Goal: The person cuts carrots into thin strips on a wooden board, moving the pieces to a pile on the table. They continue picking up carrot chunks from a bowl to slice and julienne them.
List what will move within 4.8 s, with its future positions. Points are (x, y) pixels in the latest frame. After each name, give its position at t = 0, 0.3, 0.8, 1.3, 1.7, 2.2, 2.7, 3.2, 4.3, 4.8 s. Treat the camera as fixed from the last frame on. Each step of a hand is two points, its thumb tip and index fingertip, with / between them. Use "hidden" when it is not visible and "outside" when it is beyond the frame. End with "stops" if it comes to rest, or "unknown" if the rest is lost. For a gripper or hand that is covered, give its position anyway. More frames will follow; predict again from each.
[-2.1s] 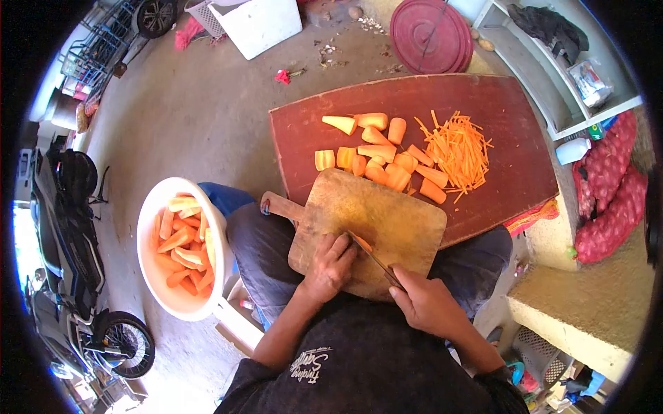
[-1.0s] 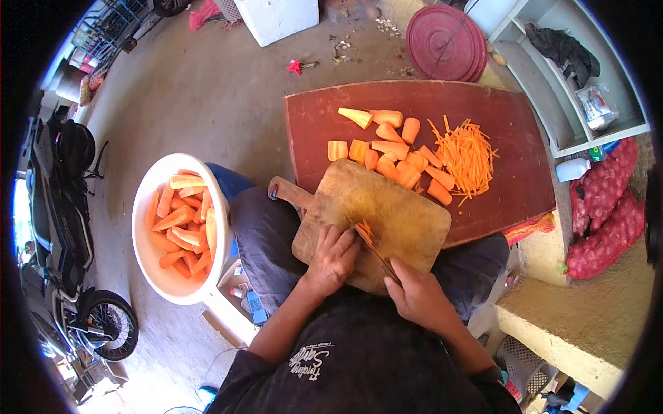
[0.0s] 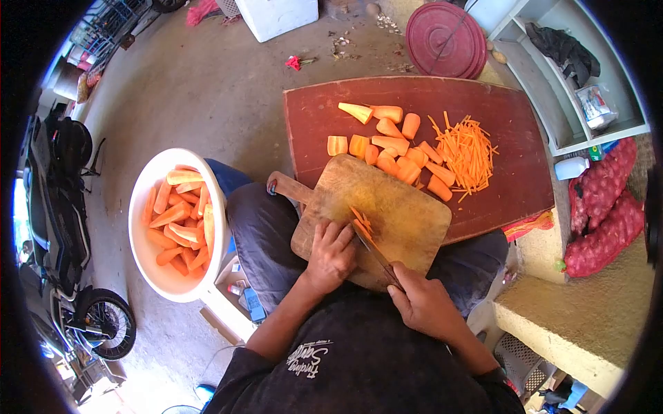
cleaver knife with wooden handle: (376, 254) (365, 235) (378, 252) (364, 230) (367, 236) (374, 251) (375, 252) (389, 233) (485, 199) (497, 189)
small bunch of thin carrot strips: (362, 225) (360, 222) (362, 222) (361, 221) (361, 221) (360, 223) (362, 226) (362, 228) (469, 168) (478, 162)
left hand: (352, 259)/(356, 240) (354, 256)/(359, 237) (353, 254)/(358, 232) (351, 254)/(357, 230) (351, 254)/(355, 232) (348, 250)/(353, 230) (348, 249)/(352, 231) (348, 240)/(351, 230) (450, 176)/(481, 164) (463, 197)/(482, 182)
right hand: (391, 290)/(394, 266) (379, 270)/(383, 246) (387, 274)/(388, 252) (378, 259)/(379, 239) (378, 264)/(381, 244) (386, 274)/(387, 257) (382, 271)/(384, 256) (409, 259)/(404, 251) (500, 206)/(484, 205) (504, 198)/(495, 199)

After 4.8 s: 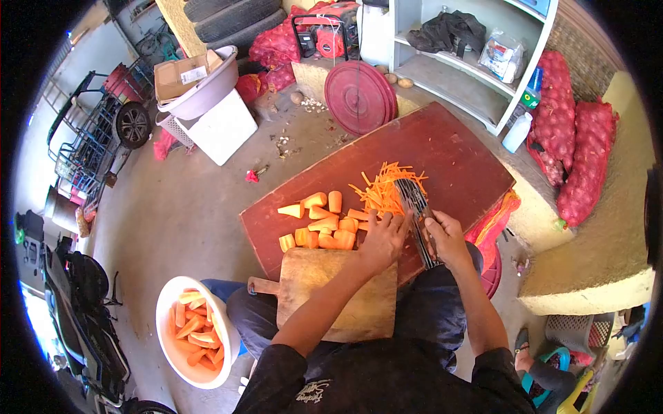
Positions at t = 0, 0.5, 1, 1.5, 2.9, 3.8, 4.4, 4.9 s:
cleaver knife with wooden handle: (417, 215) (395, 227) (410, 242) (366, 303) (424, 268) (410, 270) (360, 269) (365, 269)
tapered carrot chunk: (373, 227) (373, 227) (373, 227) (373, 227) hidden (339, 234) (333, 290) (334, 287)
left hand: (398, 237)/(407, 215) (379, 229)/(371, 207) (399, 210)/(393, 190) (304, 294)/(302, 286) (382, 227)/(377, 223) (346, 230)/(339, 221) (334, 304)/(325, 283) (336, 302)/(326, 285)
right hand: (427, 219)/(421, 224) (411, 256)/(413, 233) (423, 272)/(413, 251) (389, 310)/(385, 308) (435, 284)/(433, 274) (421, 292)/(418, 279) (367, 303)/(363, 281) outside

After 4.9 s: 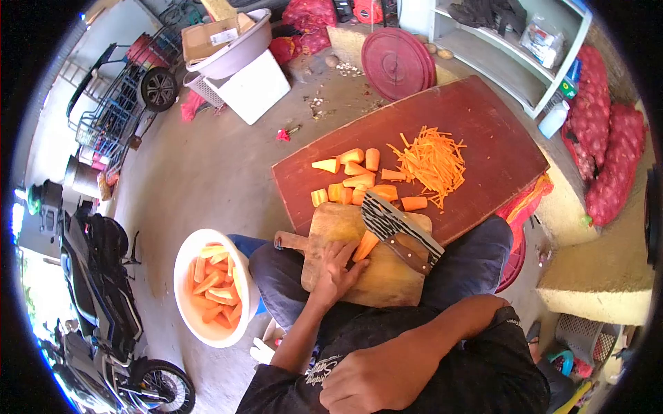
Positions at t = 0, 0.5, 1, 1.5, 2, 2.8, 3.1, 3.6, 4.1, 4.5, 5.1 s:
cleaver knife with wooden handle: (399, 231) (399, 231) (389, 225) (397, 231) (377, 257) (374, 262) (359, 251) (369, 254) (365, 256) (362, 251) (363, 248)
tapered carrot chunk: (366, 245) (361, 246) (347, 256) (344, 244) (334, 238) stops
left hand: (366, 262)/(358, 242) (360, 262)/(353, 242) (353, 264)/(343, 251) (351, 253)/(343, 242) (339, 245)/(330, 228) (344, 250)/(337, 236) stops
right hand: outside/(349, 410) (386, 390)/(379, 384) (401, 262)/(400, 240) (409, 263)/(406, 234) (387, 277)/(384, 254) (390, 286)/(386, 262) (368, 267)/(367, 248) (384, 278)/(382, 256) (376, 276)/(375, 255) (375, 269)/(373, 250) (378, 272)/(379, 252)

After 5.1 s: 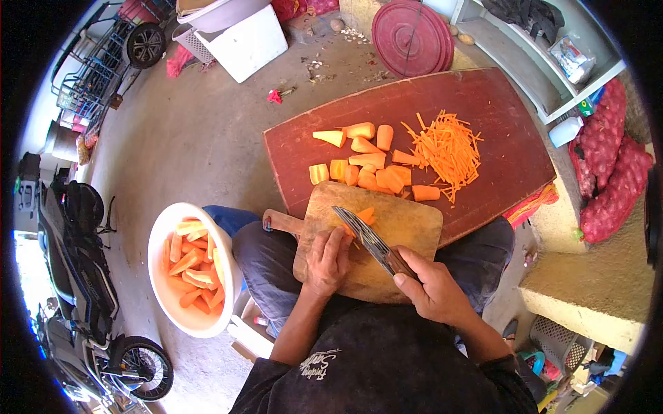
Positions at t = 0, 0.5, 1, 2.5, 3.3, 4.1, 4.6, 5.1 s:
cleaver knife with wooden handle: (373, 242) (373, 244) (369, 244) (394, 257) (372, 260) (364, 261) (369, 259) (364, 264)
tapered carrot chunk: (346, 230) (346, 232) (345, 234) (342, 239) (338, 241) stops
left hand: (347, 237)/(342, 226) (347, 239)/(342, 229) (345, 238)/(344, 226) (348, 244)/(338, 228) (340, 247)/(331, 233) (338, 246)/(330, 234) (338, 248)/(330, 236) (333, 250)/(329, 239)
right hand: (395, 278)/(394, 251) (396, 279)/(394, 252) (391, 278)/(390, 251) (409, 287)/(406, 264) (391, 289)/(386, 267) (382, 288)/(381, 265) (392, 289)/(386, 269) (378, 289)/(375, 267)

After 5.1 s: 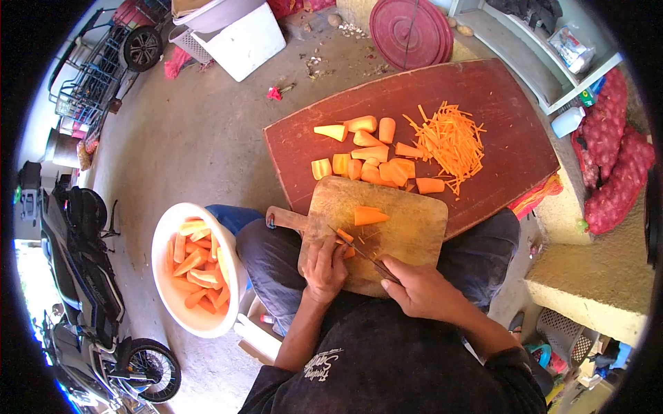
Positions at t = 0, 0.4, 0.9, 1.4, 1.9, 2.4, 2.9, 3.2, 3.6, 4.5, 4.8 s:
cleaver knife with wooden handle: (370, 259) (370, 250) (400, 255) (407, 266) (388, 281) (391, 255) (386, 248) (378, 254) (376, 252) (353, 232) (365, 244)
tapered carrot chunk: (343, 238) (342, 238) (349, 229) (352, 223) (314, 233) (341, 234) (344, 236) (348, 230) stops
left hand: (338, 245)/(333, 234) (345, 242)/(336, 231) (350, 237)/(340, 224) (352, 234)/(346, 212) (322, 237)/(312, 224) (343, 248)/(331, 230) (355, 253)/(347, 238) (358, 250)/(353, 238) (357, 251)/(355, 235) (344, 257)/(353, 232) (343, 255)/(352, 234)
right hand: (384, 284)/(381, 262) (388, 273)/(383, 255) (419, 283)/(414, 265) (420, 291)/(417, 273) (394, 296)/(388, 277) (405, 279)/(400, 259) (395, 271)/(391, 250) (396, 283)/(393, 256) (394, 283)/(392, 255) (372, 259)/(372, 238) (380, 270)/(381, 251)

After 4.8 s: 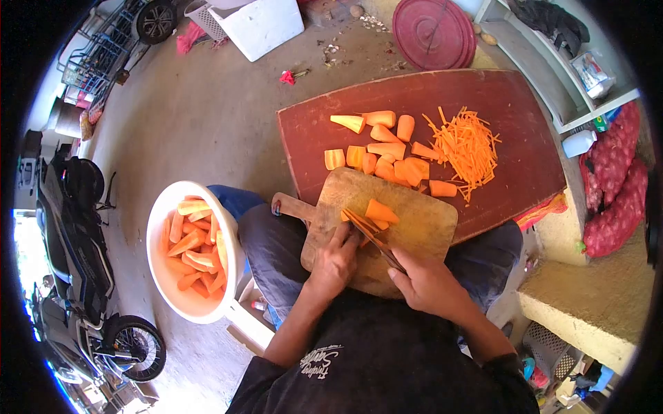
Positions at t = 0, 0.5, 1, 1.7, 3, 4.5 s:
cleaver knife with wooden handle: (376, 242) (366, 237) (356, 227) (372, 245) (366, 242) (361, 244)
right hand: (389, 270)/(391, 250) (381, 267)/(381, 241) (372, 257)/(372, 234) (381, 271)/(379, 242) (378, 269)/(377, 245) (371, 273)/(375, 251)

